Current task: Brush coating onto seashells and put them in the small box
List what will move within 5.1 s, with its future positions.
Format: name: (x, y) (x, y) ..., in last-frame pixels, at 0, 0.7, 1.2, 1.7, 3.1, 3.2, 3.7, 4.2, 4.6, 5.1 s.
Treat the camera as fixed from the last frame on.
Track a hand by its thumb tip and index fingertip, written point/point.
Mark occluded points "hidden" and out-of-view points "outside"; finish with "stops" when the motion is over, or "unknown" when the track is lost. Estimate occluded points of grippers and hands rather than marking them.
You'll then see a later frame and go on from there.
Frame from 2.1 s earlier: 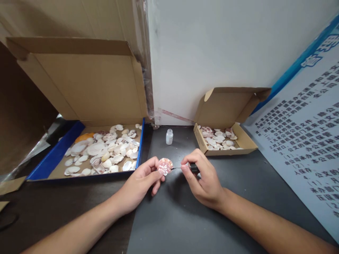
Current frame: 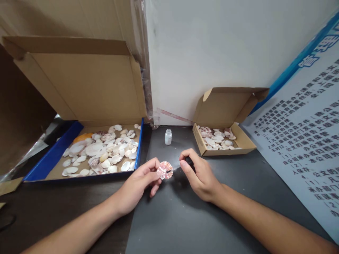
pink and white scallop shell: (165, 170) (162, 167) (162, 166) (162, 166) (161, 165) (161, 165) (162, 165) (161, 163) stops
left hand: (164, 170)/(161, 178) (160, 169)/(156, 174) (161, 168)/(156, 175) (161, 168)/(156, 175) (160, 166)/(155, 172) (160, 167)/(154, 173) (161, 168)/(155, 174) (160, 166)/(154, 172) stops

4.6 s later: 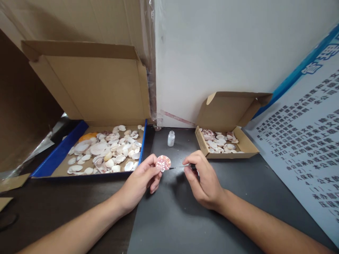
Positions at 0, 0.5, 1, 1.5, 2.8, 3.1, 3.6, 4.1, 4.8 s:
pink and white scallop shell: (163, 163) (164, 163) (165, 164) (166, 164) (169, 170) (168, 170) (170, 174) stops
small brush with black cap handle: (187, 166) (186, 168) (188, 169) (188, 174) (183, 169) (183, 169) (184, 168) (182, 174) (193, 168)
left hand: (163, 166)/(157, 172) (163, 167)/(157, 171) (165, 168)/(159, 173) (166, 169)/(160, 174) (172, 174)/(165, 177) (171, 173)/(166, 178) (172, 177)/(168, 183) stops
right hand: (188, 168)/(183, 166) (185, 170)/(182, 172) (187, 171)/(183, 173) (187, 174)/(182, 177) (181, 172)/(177, 170) (179, 173)/(178, 173) (176, 174)/(181, 179) (177, 176)/(179, 180) (183, 170)/(188, 172)

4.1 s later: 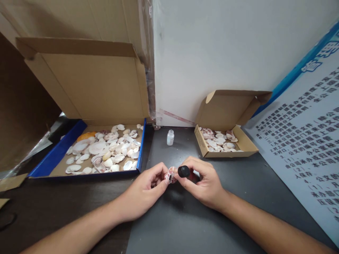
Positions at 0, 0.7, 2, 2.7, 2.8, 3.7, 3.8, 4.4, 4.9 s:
small brush with black cap handle: (181, 173) (192, 167) (188, 174) (186, 170) (188, 169) (186, 175) (186, 176) (187, 180) (189, 177)
left hand: (173, 177)/(167, 185) (173, 177)/(169, 183) (173, 176)/(169, 183) (174, 176)/(169, 183) (173, 176)/(170, 184) (174, 178)/(169, 187) (173, 180)/(169, 188) (172, 185)/(167, 192) (171, 186)/(168, 192)
right hand: (176, 175)/(178, 179) (182, 169)/(187, 171) (179, 174)/(182, 176) (178, 171)/(182, 175) (179, 170)/(183, 174) (178, 176)/(181, 178) (177, 177)/(182, 179) (177, 179)/(182, 185) (179, 172)/(186, 182)

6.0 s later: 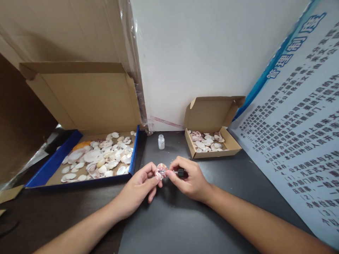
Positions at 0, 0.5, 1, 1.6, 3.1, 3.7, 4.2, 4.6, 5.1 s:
small brush with black cap handle: (177, 172) (174, 168) (171, 176) (173, 170) (175, 173) (177, 170) (176, 172) (176, 173) (175, 177)
right hand: (168, 172)/(171, 175) (168, 169)/(169, 171) (165, 177)/(166, 178) (167, 171)/(168, 174) (166, 173)/(175, 178) (169, 169)/(177, 175) (167, 172)/(177, 178) (167, 172)/(176, 177) (166, 178)/(175, 183)

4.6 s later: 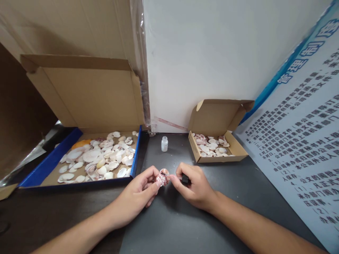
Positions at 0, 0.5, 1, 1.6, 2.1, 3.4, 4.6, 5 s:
pink and white scallop shell: (163, 177) (164, 175) (165, 177) (166, 182) (166, 185) (166, 184) (162, 193) (165, 175)
small brush with black cap handle: (181, 179) (179, 183) (181, 183) (181, 184) (181, 186) (181, 182) (186, 167) (183, 165)
left hand: (164, 180)/(160, 187) (164, 180)/(160, 186) (166, 181)/(160, 188) (168, 184)/(163, 191) (167, 185)/(162, 193) (167, 183)/(163, 192) (165, 186)/(155, 198) (166, 176)/(161, 185)
right hand: (171, 177)/(181, 183) (170, 184)/(180, 189) (171, 181)/(181, 187) (171, 184)/(183, 189) (171, 184)/(182, 191) (172, 178)/(180, 187) (177, 162)/(185, 173) (174, 165)/(180, 169)

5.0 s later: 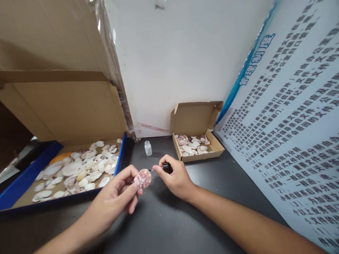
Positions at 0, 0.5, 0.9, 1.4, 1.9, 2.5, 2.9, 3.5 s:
pink and white scallop shell: (143, 179) (199, 143) (198, 142) (195, 147) (194, 147) (194, 146) (194, 146) hidden
left hand: (143, 179)/(140, 189) (197, 144)/(194, 147) (193, 141)/(195, 144) (191, 142)/(191, 146) (191, 146)/(198, 145) (204, 146)/(200, 143) (206, 140)/(202, 140) (208, 151)/(199, 151)

